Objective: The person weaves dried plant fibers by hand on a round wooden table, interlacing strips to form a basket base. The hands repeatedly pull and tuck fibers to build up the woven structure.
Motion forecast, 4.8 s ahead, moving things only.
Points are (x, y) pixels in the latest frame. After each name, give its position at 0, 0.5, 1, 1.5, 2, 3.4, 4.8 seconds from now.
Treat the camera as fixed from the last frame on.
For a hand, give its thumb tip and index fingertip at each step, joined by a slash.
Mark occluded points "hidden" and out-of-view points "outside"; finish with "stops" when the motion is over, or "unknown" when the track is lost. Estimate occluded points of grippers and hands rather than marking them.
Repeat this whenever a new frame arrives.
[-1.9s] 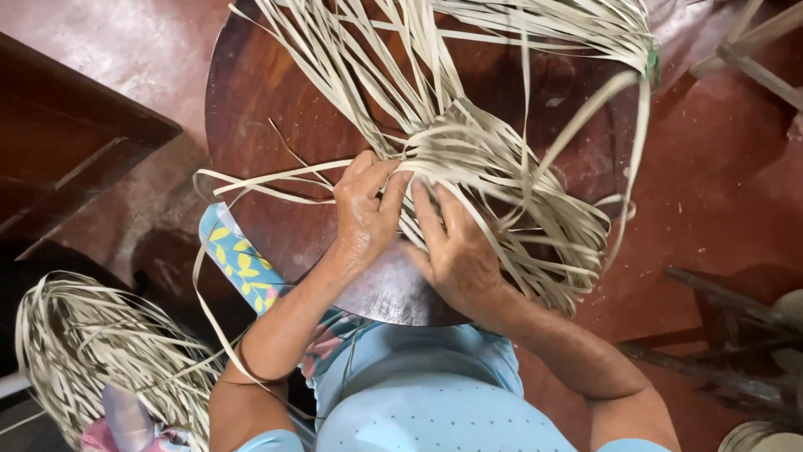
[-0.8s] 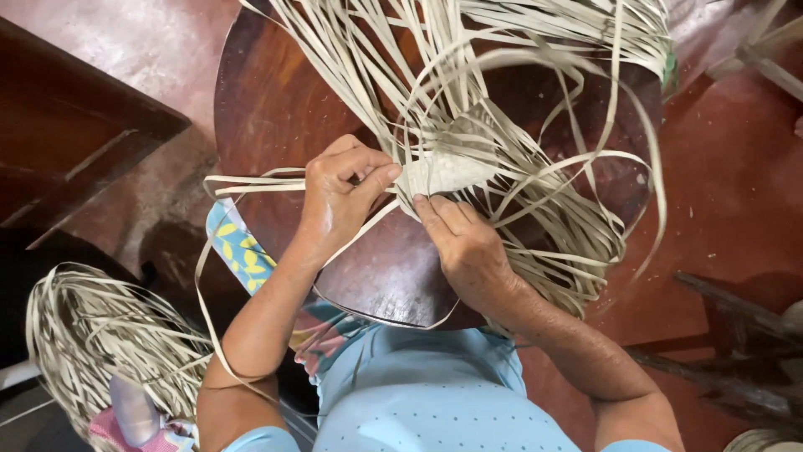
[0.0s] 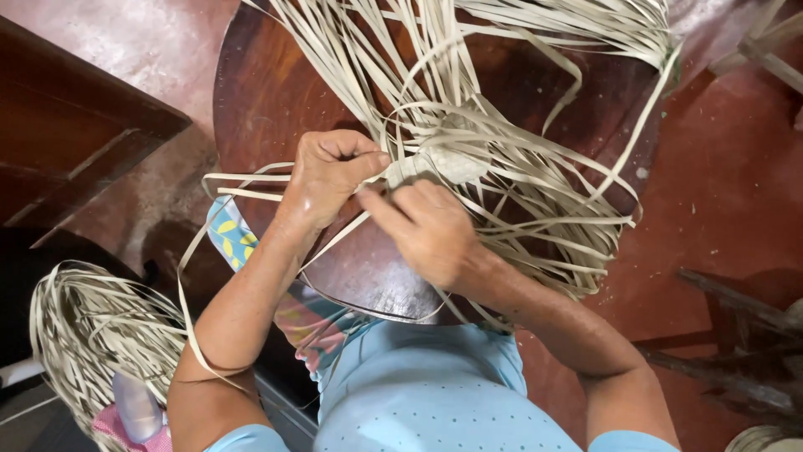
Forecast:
left hand: (383, 159)/(384, 159) (389, 161)/(388, 162) (386, 159)/(384, 156) (396, 177)/(385, 161) (287, 2)/(275, 20) (416, 163)/(411, 156) (393, 170)/(376, 169)
right hand: (385, 211)/(366, 196) (412, 195)/(405, 192) (476, 248)/(486, 264) (436, 225)/(422, 201) (447, 220)/(429, 204) (417, 171)/(424, 163) (422, 211)/(419, 201)

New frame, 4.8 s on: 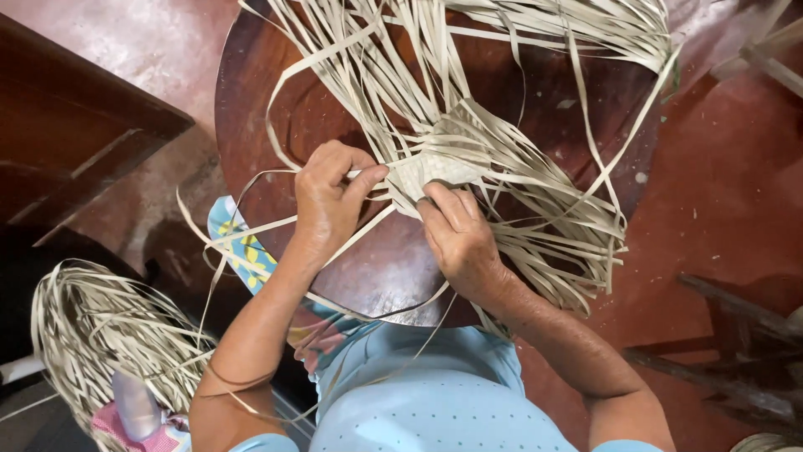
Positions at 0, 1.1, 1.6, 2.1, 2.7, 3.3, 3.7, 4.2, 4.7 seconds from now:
left hand: (393, 172)/(376, 170) (378, 178)/(382, 186) (389, 172)/(389, 173) (389, 166)/(395, 166) (395, 171)/(398, 173) (400, 179)/(405, 178) (399, 178)/(403, 174) (393, 177)/(396, 182) (393, 172)/(396, 184)
right hand: (421, 213)/(418, 203) (387, 164)/(379, 162) (392, 146)/(385, 147) (385, 204)/(395, 197) (424, 199)/(431, 219) (413, 200)/(407, 201) (412, 203)/(413, 198) (424, 174)/(402, 157) (414, 169)/(390, 145)

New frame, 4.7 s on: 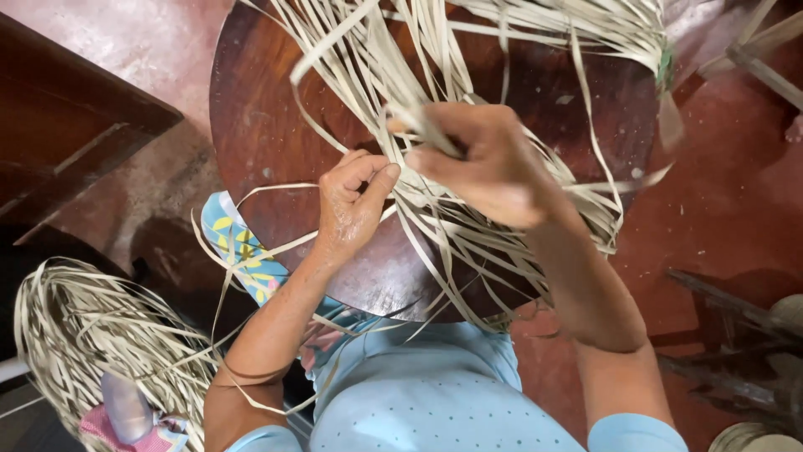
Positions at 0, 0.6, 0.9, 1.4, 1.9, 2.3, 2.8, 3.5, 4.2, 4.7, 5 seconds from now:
left hand: (393, 166)/(396, 178) (399, 171)/(394, 179) (397, 163)/(390, 181) (401, 168)/(393, 185) (409, 172)/(411, 174) (403, 167)/(405, 171) (403, 170)/(393, 187) (399, 166)/(371, 195) (405, 167)/(402, 173) (413, 173)/(417, 169) (404, 169)/(407, 168)
right hand: (418, 162)/(393, 138) (393, 133)/(412, 153) (417, 203)/(410, 205) (427, 193)/(443, 202) (424, 190)/(431, 197) (427, 200)/(427, 201) (429, 167)/(423, 167) (406, 143)/(424, 146) (435, 206)/(436, 198) (427, 183)/(432, 194) (430, 207)/(428, 208)

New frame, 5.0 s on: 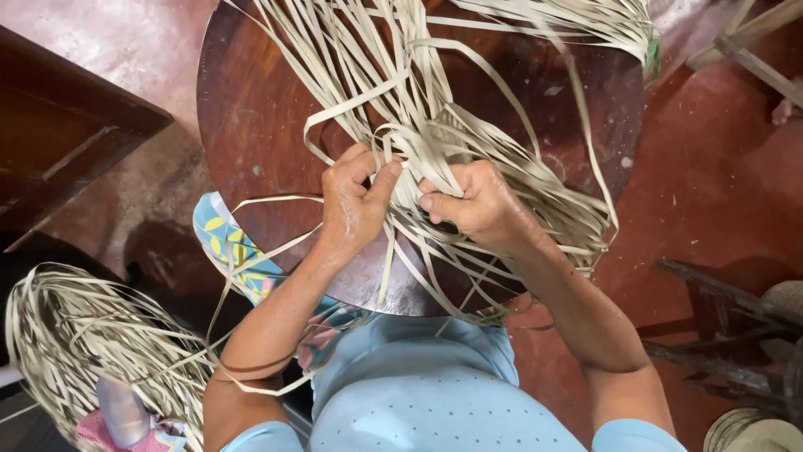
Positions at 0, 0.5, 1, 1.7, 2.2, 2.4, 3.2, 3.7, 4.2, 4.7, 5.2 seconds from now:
left hand: (395, 164)/(398, 163) (403, 167)/(398, 177) (408, 161)/(406, 167) (411, 163)/(409, 168) (418, 161)/(407, 163) (414, 162)/(410, 148) (390, 169)/(377, 164) (407, 161)/(390, 159) stops
right hand: (421, 202)/(420, 203) (443, 164)/(442, 172) (418, 224)/(408, 205) (429, 176)/(430, 156) (402, 227)/(422, 183) (422, 222)/(415, 204) (419, 216)/(410, 206) (413, 166)/(399, 147) (419, 197)/(426, 189) (413, 178)/(417, 176) (414, 222)/(415, 227)

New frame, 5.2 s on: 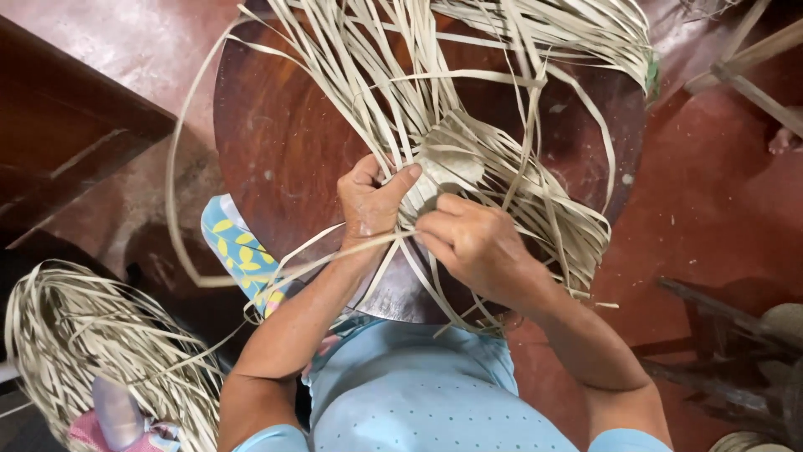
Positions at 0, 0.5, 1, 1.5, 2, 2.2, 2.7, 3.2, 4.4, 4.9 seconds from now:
left hand: (412, 171)/(398, 168) (411, 172)/(397, 169) (417, 172)/(403, 170) (381, 155)/(390, 175) (397, 187)/(387, 175) (379, 182)/(372, 182) (375, 194)/(377, 187) (380, 199)/(382, 190) (380, 187)/(381, 195) (386, 187)/(380, 198)
right hand: (421, 229)/(422, 234) (458, 183)/(438, 177) (422, 179)/(415, 162) (400, 220)/(421, 197) (402, 225)/(409, 213) (407, 224)/(411, 215) (396, 219)/(405, 218) (401, 223)/(402, 228) (400, 241)/(393, 227) (411, 238)/(420, 242)

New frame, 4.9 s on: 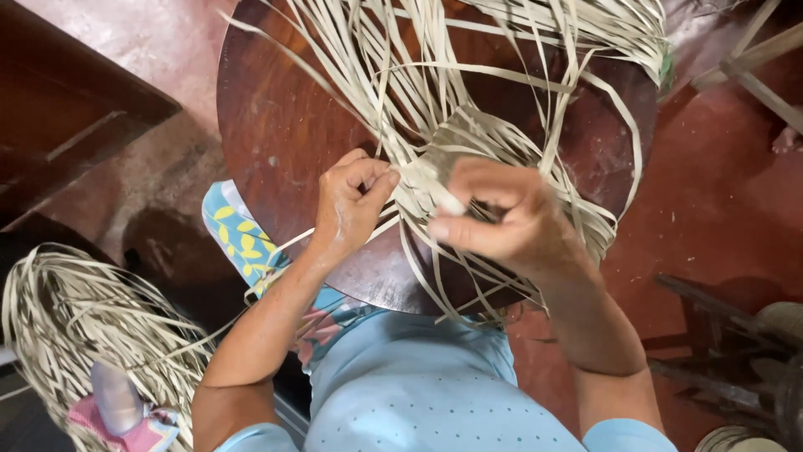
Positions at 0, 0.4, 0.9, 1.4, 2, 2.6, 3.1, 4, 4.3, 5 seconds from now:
left hand: (394, 176)/(387, 187) (401, 178)/(385, 200) (396, 175)/(385, 196) (397, 170)/(380, 196) (401, 174)/(380, 200) (403, 173)/(382, 196) (408, 172)/(396, 191) (409, 172)/(380, 189) (406, 170)/(378, 191) (408, 167)/(407, 180)
right hand: (421, 227)/(430, 231) (418, 200)/(423, 211) (430, 200)/(417, 203) (424, 164)/(418, 171) (410, 145)/(404, 151) (418, 226)/(421, 214) (422, 191)/(423, 194) (441, 161)/(432, 161) (426, 149)/(425, 172) (418, 214)/(423, 208)

